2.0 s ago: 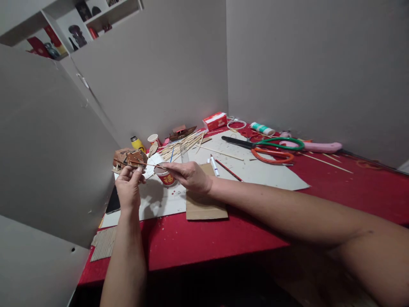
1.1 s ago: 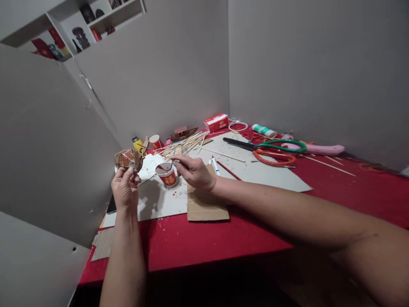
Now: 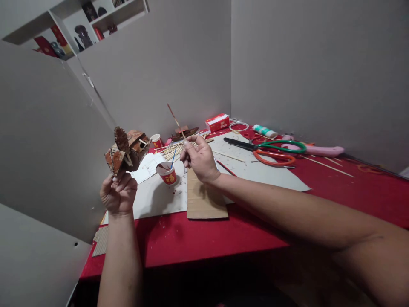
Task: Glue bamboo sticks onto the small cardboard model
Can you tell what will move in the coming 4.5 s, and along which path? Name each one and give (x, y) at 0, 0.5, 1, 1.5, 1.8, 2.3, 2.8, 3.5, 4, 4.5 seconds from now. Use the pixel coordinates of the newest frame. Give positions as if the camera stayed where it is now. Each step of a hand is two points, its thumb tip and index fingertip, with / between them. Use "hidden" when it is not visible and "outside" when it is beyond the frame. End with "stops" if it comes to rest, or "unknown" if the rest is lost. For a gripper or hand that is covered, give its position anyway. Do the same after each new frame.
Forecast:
small brown cardboard boat model: (128, 151) (182, 191) (165, 196) (158, 200) (157, 202) (157, 202) (159, 203) (159, 202) (162, 197) (163, 196)
brown-tipped bamboo stick: (179, 126) (210, 130) (203, 142) (184, 159) (175, 160) (169, 162) (175, 167) (185, 159) (166, 155) (158, 154)
left hand: (113, 176)/(112, 186) (156, 216)/(153, 225) (153, 217)/(147, 213) (146, 221)/(148, 220) (144, 235)/(147, 242) (133, 251)/(129, 251) (146, 221)/(141, 231) (147, 222)/(138, 228) (140, 211)/(138, 216) (128, 216)/(127, 217)
right hand: (182, 138)/(186, 143) (212, 139)/(217, 145) (206, 150)/(211, 153) (188, 165)/(194, 166) (182, 166)/(188, 167) (178, 171)/(184, 171) (185, 174)/(191, 175) (190, 161)/(189, 159) (167, 152)/(173, 162) (161, 153)/(168, 160)

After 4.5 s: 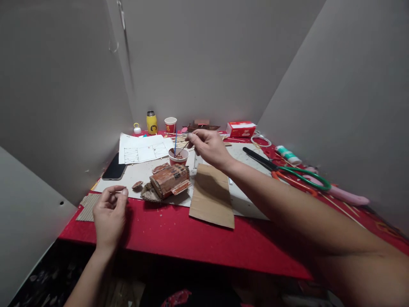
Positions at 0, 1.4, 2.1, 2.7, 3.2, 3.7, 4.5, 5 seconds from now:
brown-tipped bamboo stick: (181, 134) (194, 160) (188, 146) (186, 151) (196, 143) (195, 148) (199, 162) (196, 163)
left hand: (127, 190)/(124, 191) (160, 167)/(161, 165) (147, 157)/(146, 147) (140, 151)/(138, 146) stops
right hand: (185, 134)/(189, 145) (196, 138)/(198, 154) (187, 132)/(192, 142) (185, 140)/(188, 148) (208, 131)/(210, 137) (204, 138)/(210, 143) (201, 148)/(204, 156) (200, 153)/(202, 158)

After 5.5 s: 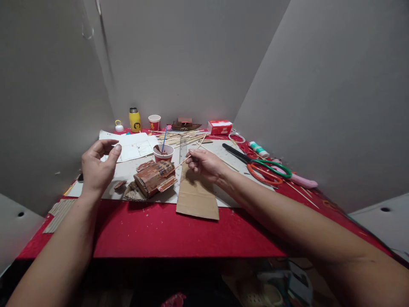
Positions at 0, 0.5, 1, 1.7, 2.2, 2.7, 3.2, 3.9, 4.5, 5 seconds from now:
brown-tipped bamboo stick: (183, 162) (184, 162) (183, 164) (175, 168) (130, 198) (120, 201) (116, 200) (117, 191) (116, 184) (125, 191)
left hand: (120, 148)/(118, 143) (121, 149)/(118, 145) (119, 148)/(117, 145) (122, 154)/(123, 154) (123, 157)/(124, 157) (121, 194)/(125, 178) (125, 194)/(131, 182) (125, 192)/(132, 189) stops
right hand: (187, 152)/(188, 155) (191, 153)/(191, 156) (187, 155)/(189, 159) (185, 161)/(182, 162) (148, 208)/(127, 207) (136, 213)/(119, 210) (130, 212)/(116, 209) (124, 187)/(126, 192) (117, 181)/(127, 188) (131, 189)/(130, 192)

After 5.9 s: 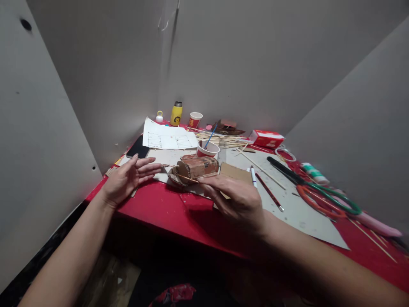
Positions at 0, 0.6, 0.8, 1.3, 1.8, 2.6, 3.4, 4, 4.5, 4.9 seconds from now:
brown-tipped bamboo stick: (191, 180) (189, 178) (187, 178) (242, 138) (234, 139) (225, 140) (228, 145) (228, 153) (228, 150) (198, 181)
left hand: (139, 154)/(156, 159) (166, 189)/(161, 171) (168, 194)/(162, 174) (160, 180)/(158, 167) (120, 180)/(125, 185) (135, 201)/(131, 184) (145, 172)/(143, 185) (163, 138)/(162, 137) (164, 140)/(164, 142) (164, 140)/(164, 142)
right hand: (204, 188)/(194, 185) (201, 190)/(190, 185) (200, 191)/(190, 186) (251, 147)/(244, 145) unknown

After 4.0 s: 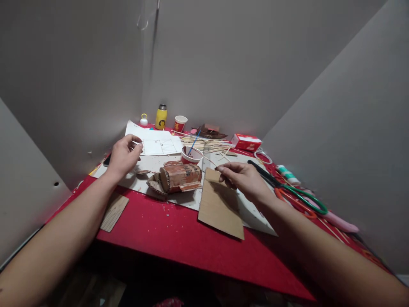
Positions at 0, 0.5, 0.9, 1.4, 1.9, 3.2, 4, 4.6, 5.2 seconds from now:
brown-tipped bamboo stick: (212, 162) (211, 159) (180, 196) (168, 197) (164, 197) (165, 196) (165, 200) stops
left hand: (144, 146)/(143, 145) (145, 148)/(146, 150) (145, 148)/(145, 150) (145, 149)/(147, 151) (144, 148)/(146, 151) (146, 149)/(147, 152) stops
right hand: (215, 168)/(218, 172) (220, 173)/(219, 178) (189, 210)/(191, 217) (169, 205)/(174, 211) (165, 206)/(171, 213) (163, 203)/(167, 209) (161, 207)/(166, 214) (161, 202)/(165, 210) (164, 204)/(169, 213)

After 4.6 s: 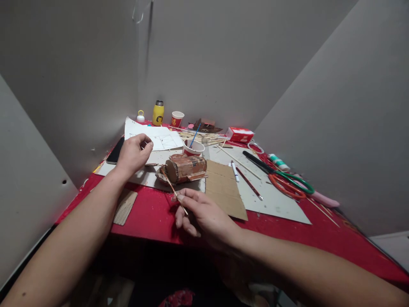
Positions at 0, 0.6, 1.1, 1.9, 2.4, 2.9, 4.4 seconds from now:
small brown cardboard boat model: (183, 169) (183, 169) (183, 169) (183, 169) (183, 169) (184, 166) (191, 179)
brown-tipped bamboo stick: (174, 192) (176, 191) (177, 191) (254, 160) (275, 160) (296, 173) (291, 189)
left hand: (152, 144)/(152, 148) (152, 145)/(151, 148) (152, 145)/(152, 148) (144, 139)/(140, 148) (151, 174)/(144, 175) (163, 182)/(153, 171) (183, 211)/(182, 201)
right hand: (172, 192)/(175, 200) (175, 194)/(179, 202) (177, 195)/(181, 202) (266, 189)/(254, 185) (263, 182)/(269, 168) (281, 190)/(294, 182) (274, 194)/(274, 187)

